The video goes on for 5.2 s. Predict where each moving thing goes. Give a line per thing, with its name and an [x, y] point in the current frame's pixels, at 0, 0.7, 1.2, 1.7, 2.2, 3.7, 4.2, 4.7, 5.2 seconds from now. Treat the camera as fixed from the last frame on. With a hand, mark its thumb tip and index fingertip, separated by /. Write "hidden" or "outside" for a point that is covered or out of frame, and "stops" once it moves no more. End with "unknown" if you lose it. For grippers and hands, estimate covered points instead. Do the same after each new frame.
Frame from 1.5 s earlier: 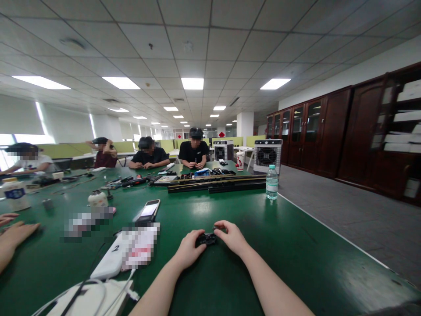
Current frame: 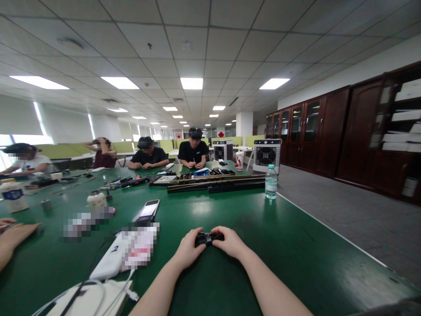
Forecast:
small black mouse cover: [216, 236] [215, 238] [215, 238] [222, 225] [227, 220] [218, 228] [214, 239] stops
right hand: [214, 243]/[210, 233] [211, 245]/[208, 236] [211, 244]/[208, 238] [217, 228]/[216, 224] [223, 220]/[222, 216] [213, 232]/[211, 226] [210, 244]/[206, 239] stops

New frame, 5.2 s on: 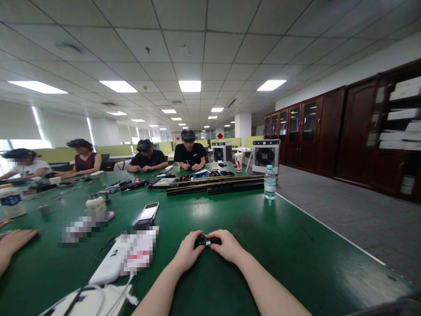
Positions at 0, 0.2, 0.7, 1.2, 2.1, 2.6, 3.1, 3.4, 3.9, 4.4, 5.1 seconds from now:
small black mouse cover: [214, 241] [214, 240] [213, 241] [214, 239] [223, 227] hidden hidden hidden hidden [217, 230] [214, 238]
right hand: [212, 247]/[206, 238] [213, 246]/[206, 237] [210, 247]/[206, 239] [210, 245]/[207, 240] [218, 227]/[217, 223] [221, 222]/[221, 219] [224, 221]/[224, 218] [224, 221]/[224, 218] [219, 225]/[220, 221] [212, 232]/[211, 228] [210, 244]/[206, 238]

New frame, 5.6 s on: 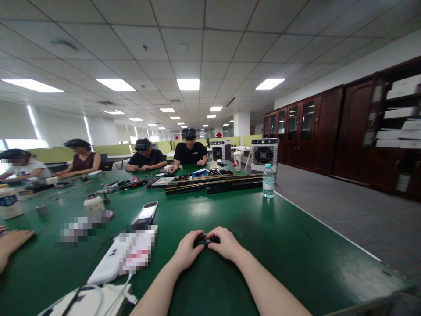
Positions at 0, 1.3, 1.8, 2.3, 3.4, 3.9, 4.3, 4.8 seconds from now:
small black mouse cover: [214, 239] [215, 234] [216, 234] [215, 235] [213, 240] [214, 236] [217, 230] [219, 226]
right hand: [210, 245]/[206, 238] [212, 239]/[208, 232] [212, 241]/[208, 233] [212, 240]/[208, 232] [210, 246]/[206, 240] [210, 241]/[206, 236] [213, 234]/[210, 228] [215, 228]/[213, 224]

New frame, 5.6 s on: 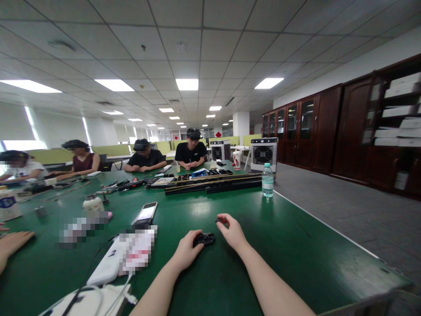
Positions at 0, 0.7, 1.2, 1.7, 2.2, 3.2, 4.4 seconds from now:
small black mouse cover: hidden hidden hidden hidden [217, 228] [212, 238] [214, 237]
right hand: [218, 222]/[216, 218] [220, 220]/[218, 216] [219, 220]/[218, 215] [218, 221]/[217, 217] [212, 230]/[209, 225] [208, 243]/[204, 238] [212, 244]/[207, 233]

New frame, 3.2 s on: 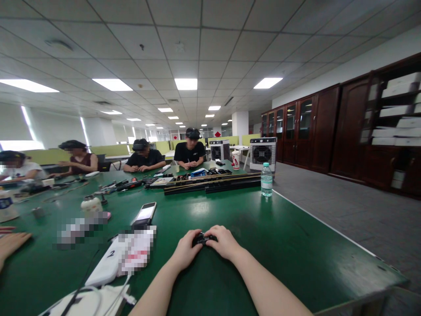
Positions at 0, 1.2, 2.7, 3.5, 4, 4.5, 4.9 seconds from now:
small black mouse cover: [211, 238] [213, 237] [211, 238] [211, 238] [214, 231] [217, 226] [220, 224]
right hand: [207, 243]/[203, 237] [211, 244]/[206, 233] [208, 244]/[204, 236] [208, 244]/[205, 238] [210, 234]/[208, 230] [214, 228]/[213, 224] [216, 224]/[214, 219]

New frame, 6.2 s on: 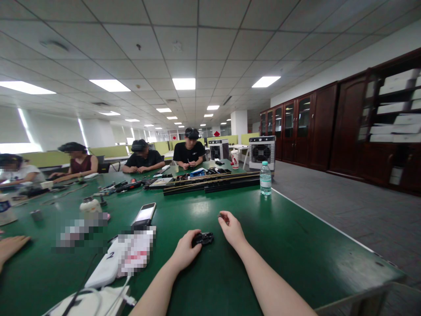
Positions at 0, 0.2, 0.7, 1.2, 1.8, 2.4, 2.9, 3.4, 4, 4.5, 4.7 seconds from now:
right hand: [219, 218]/[218, 214] [219, 219]/[217, 214] [208, 235]/[205, 230] [207, 245]/[202, 240] [212, 245]/[205, 235] [211, 243]/[206, 234] [209, 243]/[205, 233] [207, 243]/[204, 235] [208, 244]/[204, 239] [208, 239]/[205, 235] [210, 235]/[207, 230]

